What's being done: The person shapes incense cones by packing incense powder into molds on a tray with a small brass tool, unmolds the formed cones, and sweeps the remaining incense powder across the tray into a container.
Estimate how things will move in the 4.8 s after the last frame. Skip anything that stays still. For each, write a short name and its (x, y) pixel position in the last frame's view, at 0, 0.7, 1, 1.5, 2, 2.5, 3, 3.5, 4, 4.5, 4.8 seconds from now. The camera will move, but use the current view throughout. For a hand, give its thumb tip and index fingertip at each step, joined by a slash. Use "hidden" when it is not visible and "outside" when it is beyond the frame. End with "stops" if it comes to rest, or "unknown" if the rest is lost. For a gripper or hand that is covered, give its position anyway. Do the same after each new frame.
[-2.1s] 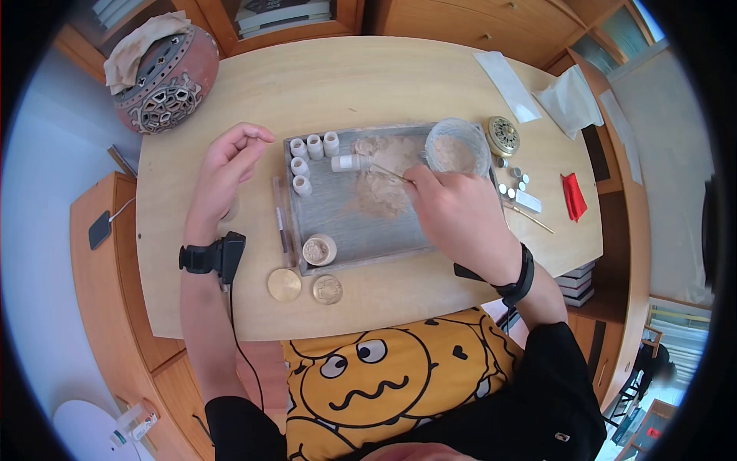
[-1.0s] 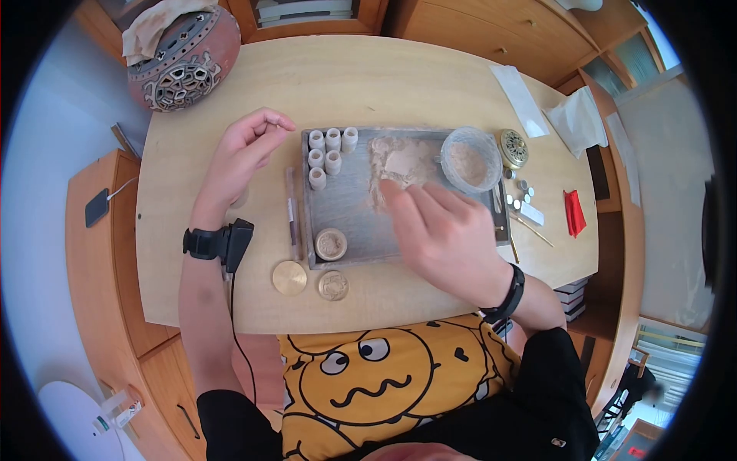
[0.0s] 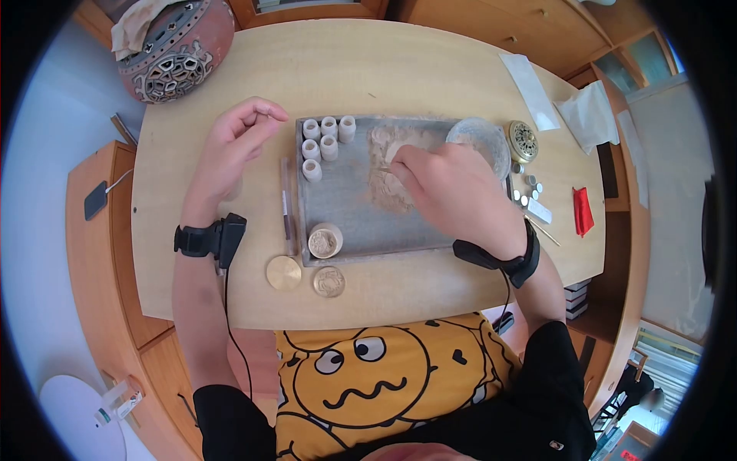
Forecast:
small brass spatula: (389, 171) (386, 169) (373, 155) (408, 152) (406, 155) (407, 211) (394, 204) (390, 202) (397, 193) (428, 172) (412, 189)
right hand: (403, 172)/(410, 170) (413, 185)/(411, 175) (402, 170)/(402, 159) (431, 161)/(425, 152) (432, 160)/(431, 160) (399, 211)/(394, 204) (386, 207)/(389, 203) (399, 194)/(400, 194) (401, 191)/(401, 193) (426, 173)/(430, 174) (416, 184)/(417, 187)

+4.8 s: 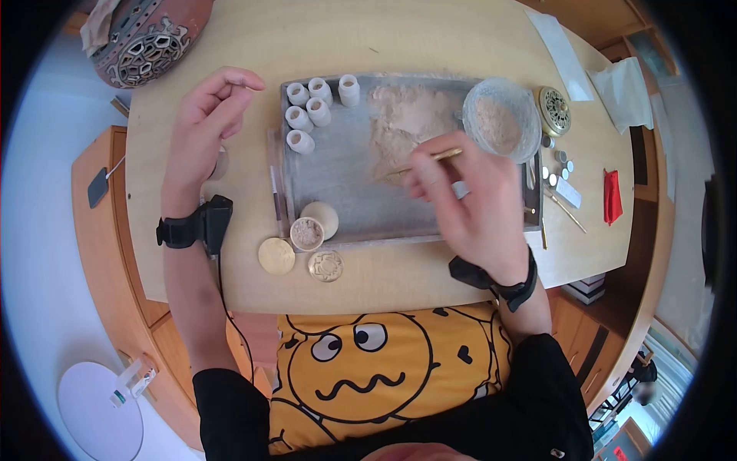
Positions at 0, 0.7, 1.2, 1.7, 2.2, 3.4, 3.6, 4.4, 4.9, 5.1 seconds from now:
small brass spatula: (417, 165) (390, 174) (412, 162) (424, 140) (430, 140) (432, 159) (440, 140) (456, 201) (418, 228) (421, 182)
right hand: (422, 159)/(424, 163) (402, 166)/(407, 163) (411, 162)/(413, 166) (427, 145)/(427, 145) (425, 142)/(424, 146) (429, 154)/(432, 157) (437, 143)/(440, 146) (445, 202)/(443, 191) (444, 271)/(429, 251) (448, 230)/(435, 202)

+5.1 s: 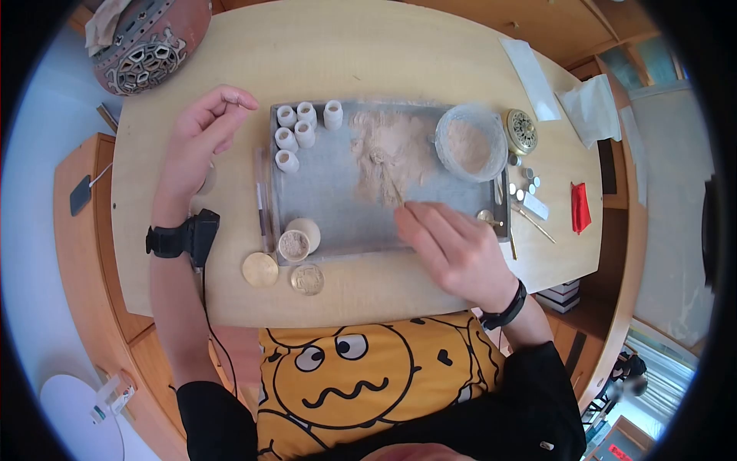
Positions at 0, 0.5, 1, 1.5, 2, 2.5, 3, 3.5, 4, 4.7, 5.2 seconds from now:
small brass spatula: (398, 198) (426, 269) (434, 189) (412, 215) (424, 258) (428, 237) (421, 194) (426, 182) (435, 234) (433, 225) (438, 252)
right hand: (423, 241)/(411, 216) (440, 289)/(431, 272) (447, 224)/(442, 199) (436, 249)/(425, 228) (440, 280)/(433, 263) (444, 265)/(440, 245) (444, 232)/(434, 209) (443, 220)/(436, 201) (451, 258)/(446, 244) (445, 253)/(444, 238) (450, 272)/(447, 259)

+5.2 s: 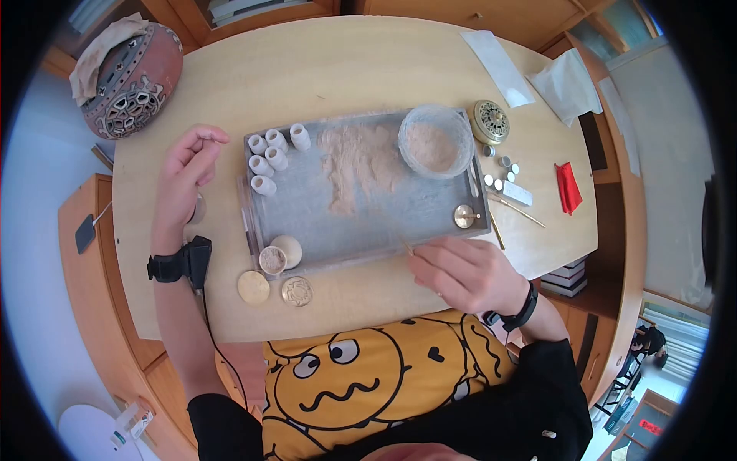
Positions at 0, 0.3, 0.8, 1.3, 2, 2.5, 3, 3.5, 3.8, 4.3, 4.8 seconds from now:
small brass spatula: (410, 251) (394, 220) (394, 231) (395, 242) (392, 215) (391, 218) (381, 225) (390, 150) (365, 191) (378, 167) (389, 145)
right hand: (426, 269)/(418, 257) (412, 244)/(403, 232) (420, 260)/(408, 244) (417, 265)/(405, 250) (421, 248)/(405, 231) (413, 246)/(402, 232) (390, 233)/(389, 226) (396, 137)/(389, 155) (367, 173)/(368, 189) (381, 149)/(380, 163) (391, 134)/(388, 148)

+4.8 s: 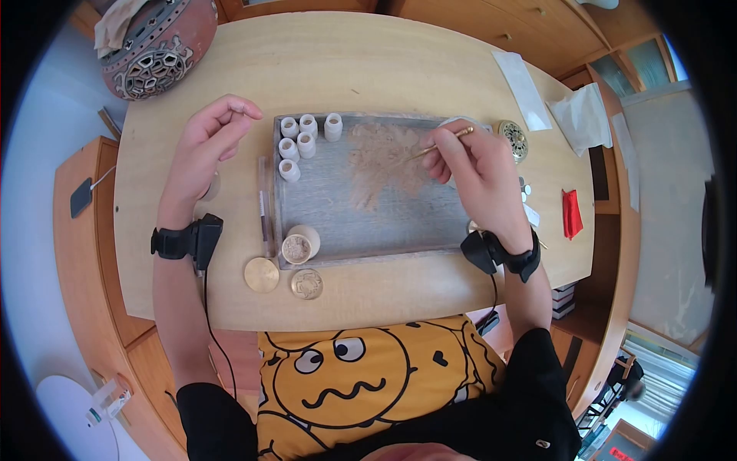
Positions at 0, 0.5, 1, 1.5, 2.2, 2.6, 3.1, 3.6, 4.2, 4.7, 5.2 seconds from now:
small brass spatula: (428, 150) (421, 163) (412, 170) (391, 189) (412, 172) (415, 172) (398, 192) (397, 192) (427, 177) (390, 197) (419, 177)
right hand: (434, 139)/(426, 152) (421, 156)/(415, 167) (409, 169)/(406, 177) (388, 181)/(384, 186) (413, 172)/(408, 180) (418, 173)/(411, 179) (406, 177)/(396, 186) (406, 184)/(399, 193) (421, 177)/(418, 181) (401, 186)/(394, 191) (420, 176)/(419, 179)

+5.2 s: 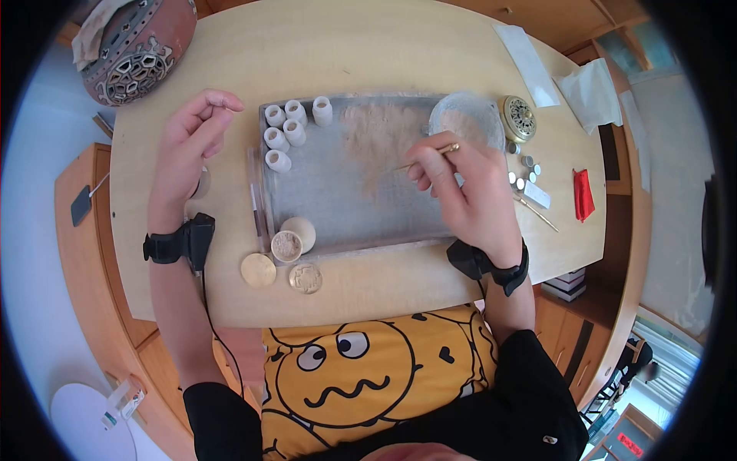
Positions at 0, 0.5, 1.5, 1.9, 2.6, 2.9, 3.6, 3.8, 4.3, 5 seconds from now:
small brass spatula: (417, 161) (428, 154) (422, 169) (413, 174) (421, 187) (440, 163) (463, 144) (486, 180) (462, 226) (454, 207)
right hand: (418, 160)/(417, 164) (428, 152)/(424, 158) (426, 156)/(421, 167) (415, 163)/(412, 176) (428, 170)/(423, 185) (438, 158)/(432, 168) (463, 141)/(455, 150) (475, 185)/(472, 187) (487, 243)/(486, 236) (467, 227)/(471, 223)

